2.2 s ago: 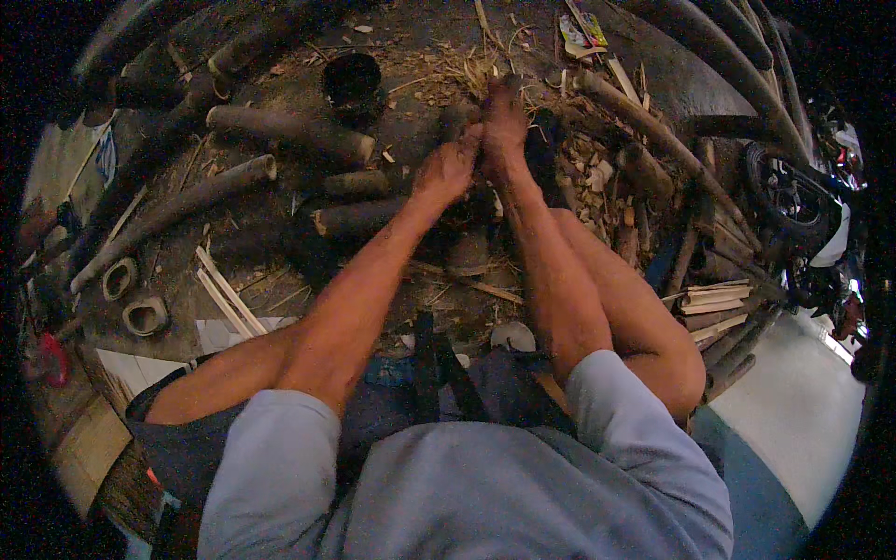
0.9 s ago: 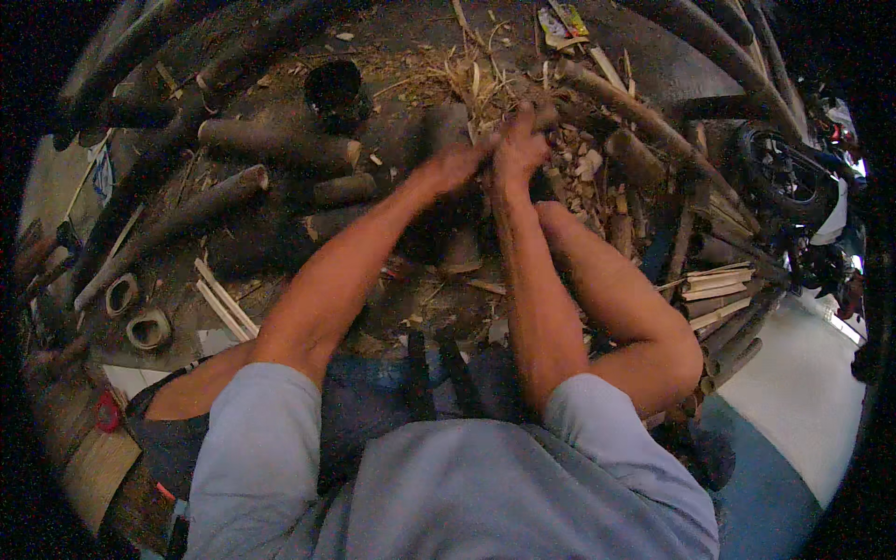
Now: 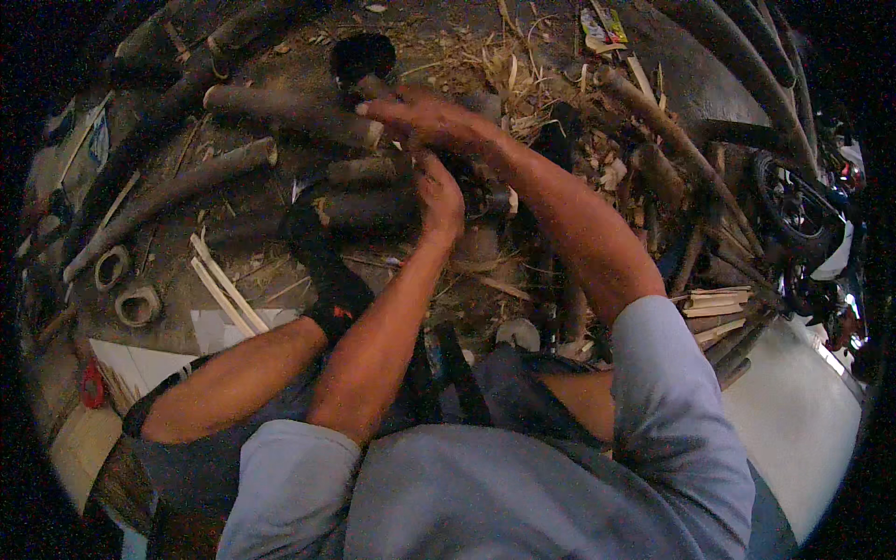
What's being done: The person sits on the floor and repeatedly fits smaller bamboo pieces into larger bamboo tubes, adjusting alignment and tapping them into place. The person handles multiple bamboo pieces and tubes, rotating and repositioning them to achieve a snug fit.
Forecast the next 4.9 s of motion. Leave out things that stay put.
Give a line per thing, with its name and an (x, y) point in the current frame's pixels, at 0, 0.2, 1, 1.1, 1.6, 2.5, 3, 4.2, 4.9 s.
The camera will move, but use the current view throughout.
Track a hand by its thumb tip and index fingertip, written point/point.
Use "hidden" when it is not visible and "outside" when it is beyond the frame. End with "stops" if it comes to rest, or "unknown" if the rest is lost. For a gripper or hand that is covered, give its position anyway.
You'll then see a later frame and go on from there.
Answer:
curved knife with wooden handle: (399, 129) (446, 116) (557, 191) (555, 173) (378, 213) (549, 163) (545, 219) (503, 244) (515, 216)
left hand: (433, 158)/(433, 161) (452, 126)/(464, 150) (543, 207)/(508, 209) (541, 179)/(532, 185) (424, 189)/(423, 181) (537, 168)/(514, 181) (558, 164)/(535, 140) (481, 206)/(432, 178) (461, 211)/(436, 176)
right hand: (368, 112)/(377, 120) (409, 104)/(422, 94) (595, 166)/(569, 177) (577, 147)/(557, 159) (321, 219)/(336, 205) (577, 138)/(557, 149) (535, 225)/(555, 206) (488, 249)/(494, 246) (510, 235)/(521, 226)

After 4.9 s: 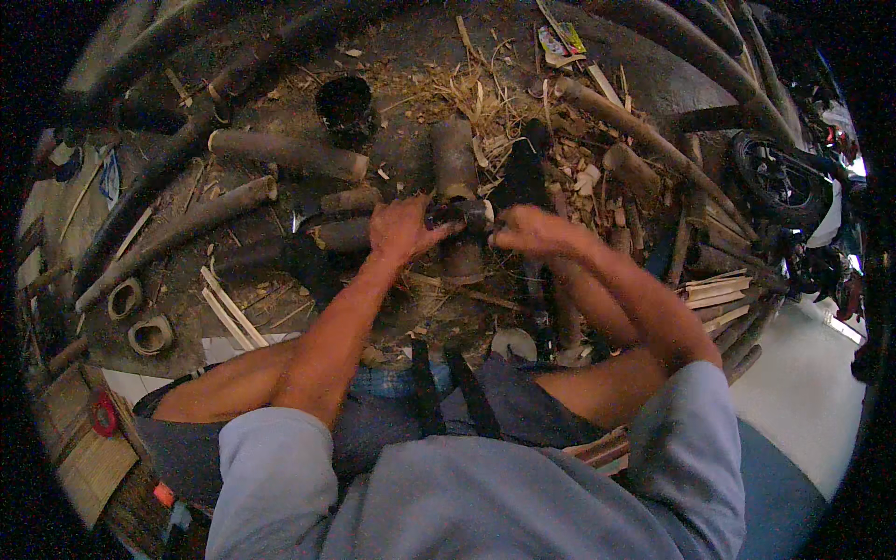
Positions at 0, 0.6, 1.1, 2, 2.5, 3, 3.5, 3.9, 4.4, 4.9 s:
curved knife with wooden handle: (496, 228) (444, 283) (407, 216) (501, 227) (460, 277) (431, 264) (456, 305) (458, 308) (454, 298) (450, 306)
short hollow bamboo tube: (290, 153) (290, 153) (290, 153) (290, 153) (290, 153) (290, 153) (290, 153) (292, 147) (255, 119) (382, 141)
left hand: (447, 231)/(422, 201) (425, 236)/(429, 191) (416, 211)/(419, 190) (460, 220)/(417, 197) (430, 241)/(413, 206) (429, 235)/(416, 205) (423, 189)/(391, 161) (307, 132)/(289, 151) (327, 131)/(315, 134) (449, 202)/(430, 172)
right hand: (492, 245)/(504, 238) (422, 279)/(432, 279) (419, 180)/(403, 183) (498, 245)/(502, 228) (441, 272)/(446, 276) (436, 228)/(423, 239) (458, 305)/(460, 285) (455, 303)/(467, 284) (438, 292)/(451, 275) (451, 284)/(461, 268)

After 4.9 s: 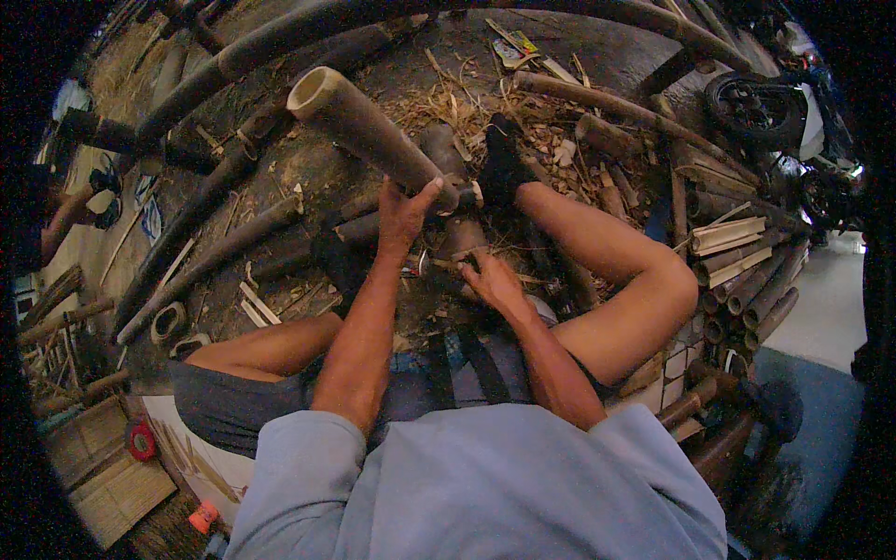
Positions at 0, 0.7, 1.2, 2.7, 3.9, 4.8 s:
short hollow bamboo tube: (375, 140) (435, 160) (437, 185) (585, 238) (567, 223) (567, 223)
left hand: (438, 183)/(421, 165) (457, 205)/(442, 176) (457, 204)/(436, 172) (427, 227)/(410, 190) (443, 230)/(410, 198) (373, 213)/(369, 192)
right hand: (461, 266)/(470, 254) (369, 94)/(400, 41) (323, 161)/(341, 91) (600, 298)/(610, 272) (573, 242)/(580, 218) (608, 393)/(614, 405)

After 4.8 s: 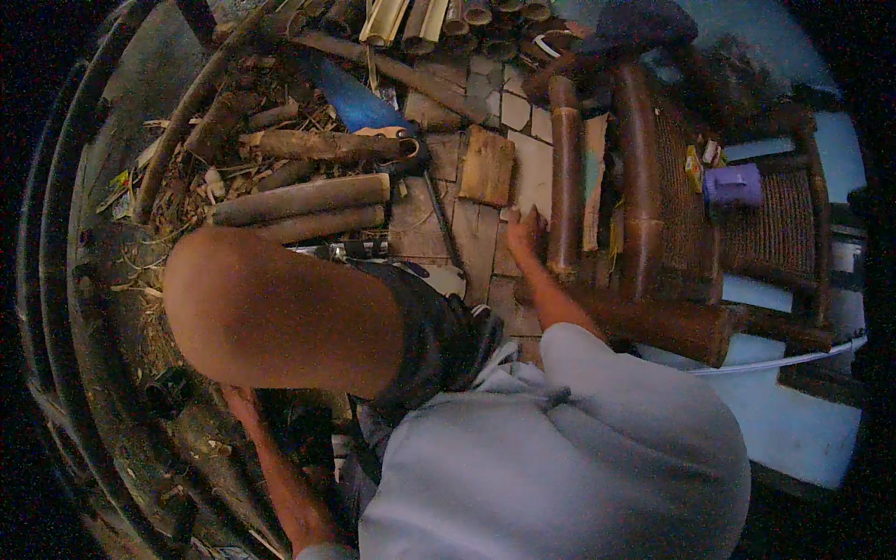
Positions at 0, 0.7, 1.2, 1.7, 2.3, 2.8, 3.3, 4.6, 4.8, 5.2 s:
chisel with round wooden handle: (269, 116) (269, 116) (269, 116) (269, 116) (269, 116) (279, 102) (189, 121) (125, 339) (123, 339) (120, 357)
left hand: (240, 374)/(223, 369) (231, 374)/(230, 376) (238, 356)/(229, 358) (201, 342)/(191, 344) (201, 348)/(190, 344) (195, 361)/(196, 360) (167, 326)/(152, 315) (177, 327)/(176, 320) (179, 327)/(179, 320) (181, 325)/(183, 318)
right hand: (507, 206)/(527, 201) (453, 158)/(469, 137) (431, 100)/(438, 86) (493, 0)/outside (437, 76)/(436, 68) (286, 113)/(293, 96) (206, 102)/(211, 106) (158, 205)/(152, 207) (157, 210)/(152, 202) (141, 263)/(133, 221)

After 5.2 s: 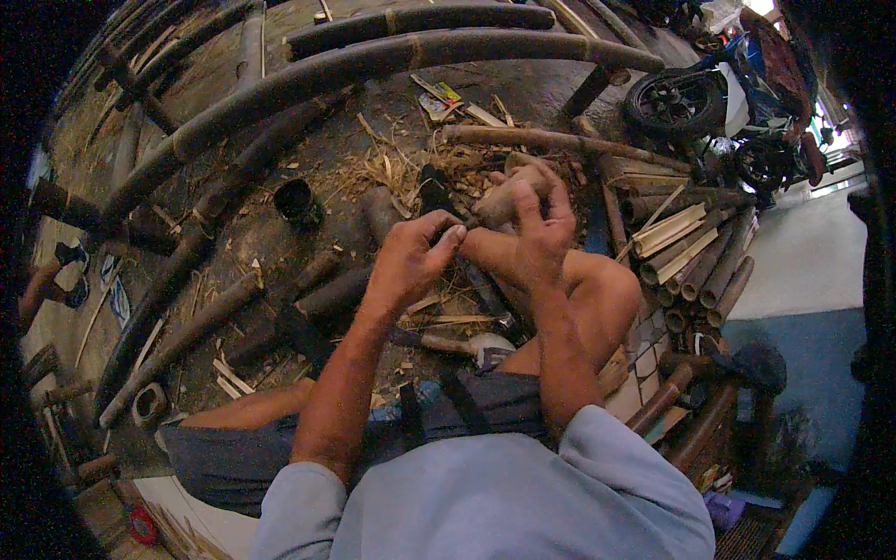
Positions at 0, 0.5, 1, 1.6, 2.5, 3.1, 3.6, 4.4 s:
chisel with round wooden handle: (504, 200) (457, 200) (328, 193) (369, 214) (410, 273) (340, 207) (353, 221) (364, 242)
thick wooden club mallet: hidden hidden hidden hidden (435, 260) (471, 295) (420, 206) (342, 203)
left hand: (461, 231)/(456, 228) (441, 227)/(443, 213) (332, 197)/(338, 204) (389, 218)/(373, 212) (448, 280)/(438, 257) (362, 203)/(349, 203) (380, 213)/(374, 212) (394, 233)/(386, 233)
right hand: (514, 187)/(526, 164) (455, 192)/(472, 152) (515, 200)/(523, 187) (575, 271)/(583, 261) (457, 308)/(477, 259) (493, 310)/(489, 318) (459, 270)/(473, 239) (406, 246)/(407, 189)

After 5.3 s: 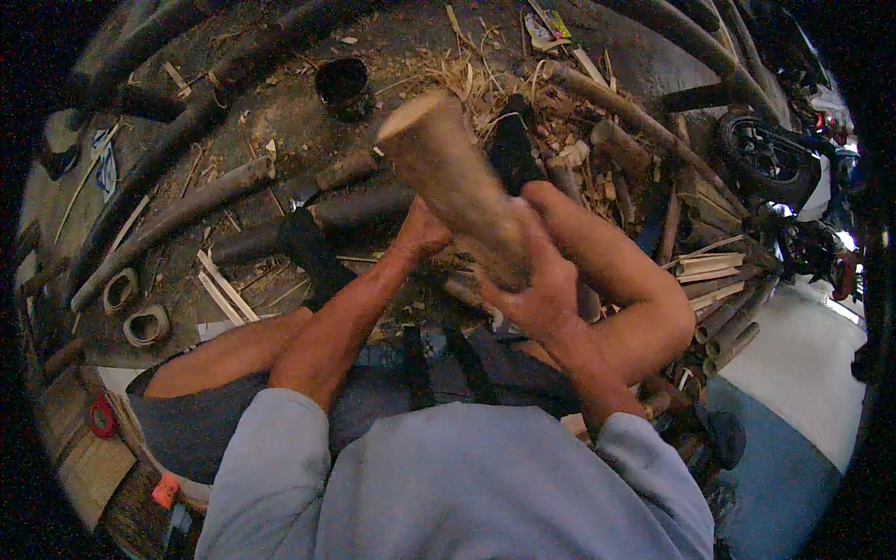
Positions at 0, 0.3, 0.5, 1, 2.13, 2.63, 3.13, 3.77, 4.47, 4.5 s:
chisel with round wooden handle: (436, 160) (441, 160) (431, 155) (431, 143) (444, 187) (440, 169) (434, 149) (434, 161) (423, 154) (416, 154)
thick wooden club mallet: (459, 189) (498, 178) (532, 175) (525, 173) (455, 152) (469, 214) (535, 178) (459, 140) (483, 176) (490, 176)
left hand: (476, 218)/(470, 183) (468, 178)/(459, 159) (466, 159)/(452, 147) (465, 147)/(449, 143) (461, 194)/(454, 170) (478, 214)/(472, 190) (464, 153)/(454, 147) (469, 161)/(461, 147) (457, 172)/(447, 154) (452, 166)/(443, 153)
right hand: (483, 278)/(506, 200) (506, 255)/(536, 192) (526, 247)/(560, 186) (526, 248)/(558, 187) (495, 222)/(500, 139) (504, 287)/(515, 214) (526, 251)/(567, 189) (496, 209)/(518, 136) (501, 250)/(526, 184) (506, 251)/(533, 187)

